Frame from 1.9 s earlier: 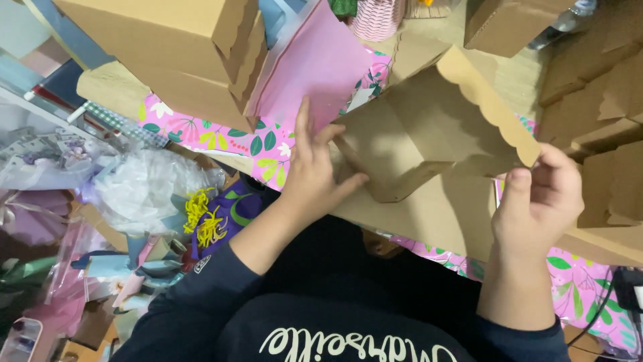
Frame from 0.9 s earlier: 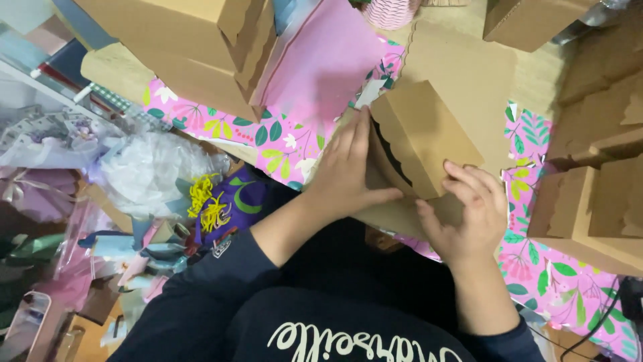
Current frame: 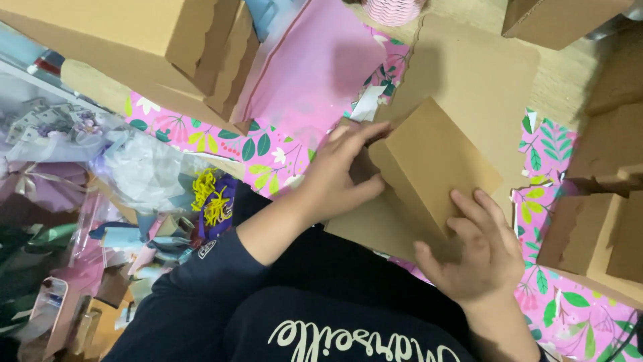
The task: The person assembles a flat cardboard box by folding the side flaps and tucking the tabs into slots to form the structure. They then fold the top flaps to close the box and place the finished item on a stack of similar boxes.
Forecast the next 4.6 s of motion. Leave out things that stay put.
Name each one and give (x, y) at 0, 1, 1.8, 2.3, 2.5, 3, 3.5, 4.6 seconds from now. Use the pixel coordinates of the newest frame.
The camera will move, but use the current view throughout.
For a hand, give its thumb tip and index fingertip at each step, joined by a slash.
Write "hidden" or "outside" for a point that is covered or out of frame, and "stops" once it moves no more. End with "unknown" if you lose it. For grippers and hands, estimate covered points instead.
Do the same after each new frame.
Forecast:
scalloped kraft cardboard box: (430, 169) (431, 214) (432, 197) (436, 190) (435, 186) (418, 189) (404, 165) (365, 226)
left hand: (380, 178)/(388, 125) (409, 256)/(415, 234) (436, 238)/(446, 192) (437, 246)/(441, 242) (432, 244)/(433, 245) (424, 235)/(434, 223) (379, 203)/(334, 113) (273, 173)/(333, 211)
right hand: (421, 235)/(448, 229) (466, 259)/(514, 240) (470, 244)/(512, 209) (457, 237)/(498, 203) (455, 230)/(496, 202) (434, 247)/(470, 202) (375, 249)/(367, 214) (354, 299)/(446, 224)

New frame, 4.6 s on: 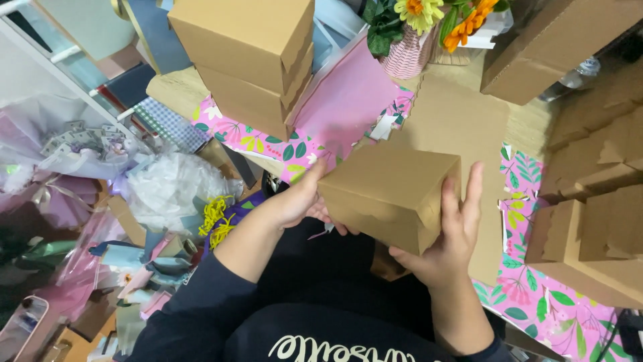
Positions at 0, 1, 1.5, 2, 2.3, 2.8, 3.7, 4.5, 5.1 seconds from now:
scalloped kraft cardboard box: (392, 196) (398, 259) (399, 280) (375, 276) (378, 274) (402, 280) (301, 208) outside outside
left hand: (320, 156)/(358, 201) (352, 252)/(379, 199) (370, 232)/(369, 224) (347, 209)/(359, 209) (344, 208)/(361, 208) (369, 309)/(377, 243) (221, 238)/(227, 166) (186, 30)/outside outside
right hand: (384, 250)/(457, 176) (436, 285)/(454, 213) (435, 291)/(442, 227) (392, 277)/(411, 227) (393, 273)/(414, 228) (436, 319)/(445, 265) (330, 230)/(366, 189) (251, 15)/outside (288, 14)/outside

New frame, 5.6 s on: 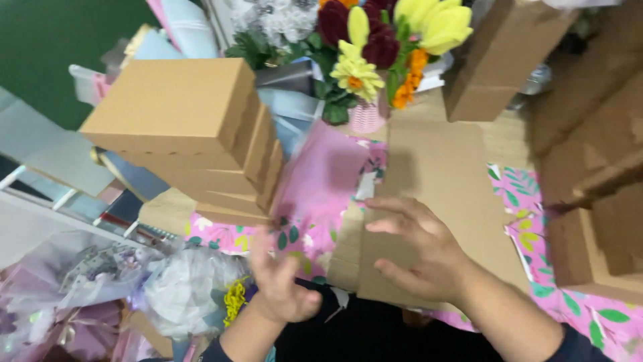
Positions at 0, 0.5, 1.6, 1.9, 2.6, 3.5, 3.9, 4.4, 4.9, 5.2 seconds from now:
flat cardboard box blank: (437, 196) (437, 196) (437, 196) (437, 196) (482, 249) (471, 229) (473, 227) (470, 238) (473, 241) (472, 244)
left hand: (314, 300)/(301, 255) (432, 330)/(443, 276) (405, 323)/(419, 281) (413, 324)/(419, 284) (423, 308)/(418, 304) (426, 245)/(436, 234) (455, 294)/(450, 245) (434, 310)/(419, 248) (436, 317)/(430, 260) (421, 319)/(405, 255)
right hand: (376, 260)/(369, 230) (452, 338)/(461, 272) (462, 341)/(464, 285) (470, 342)/(468, 287) (487, 344)/(478, 294) (470, 287)/(475, 245) (448, 308)/(452, 256) (434, 349)/(477, 270) outside/(461, 282) outside/(487, 290)

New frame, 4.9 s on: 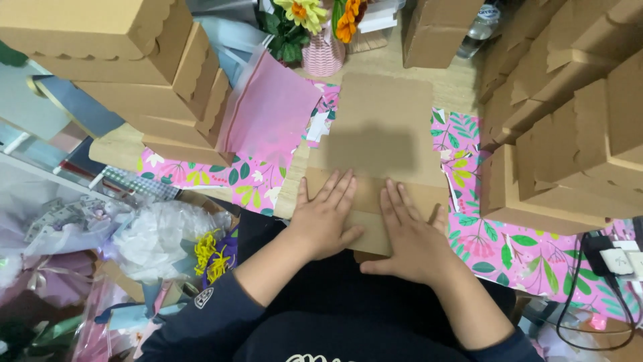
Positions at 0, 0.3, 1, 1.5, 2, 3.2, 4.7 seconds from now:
flat cardboard box blank: (380, 151) (380, 153) (379, 155) (380, 150) (374, 167) (373, 157) (367, 137)
left hand: (361, 228)/(354, 181) (349, 232)/(332, 180) (333, 240)/(318, 192) (320, 212)/(284, 161) (285, 205)/(287, 209) (301, 201)/(303, 188) (352, 183)/(329, 152)
right hand: (354, 271)/(383, 195) (374, 276)/(405, 198) (391, 285)/(422, 206) (424, 225)/(474, 188) (425, 245)/(427, 217) (434, 221)/(432, 209) (348, 210)/(356, 172)

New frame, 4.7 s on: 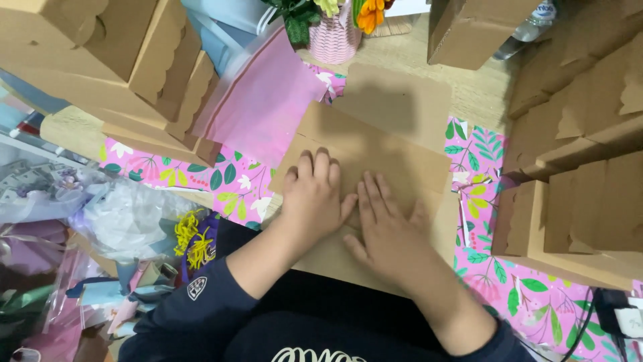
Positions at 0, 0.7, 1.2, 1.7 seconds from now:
left hand: (353, 200)/(330, 162) (353, 211)/(366, 164) (337, 214)/(339, 158) (348, 217)/(338, 163)
right hand: (345, 236)/(359, 189) (334, 237)/(359, 185) (373, 229)/(408, 180) (350, 224)/(373, 180)

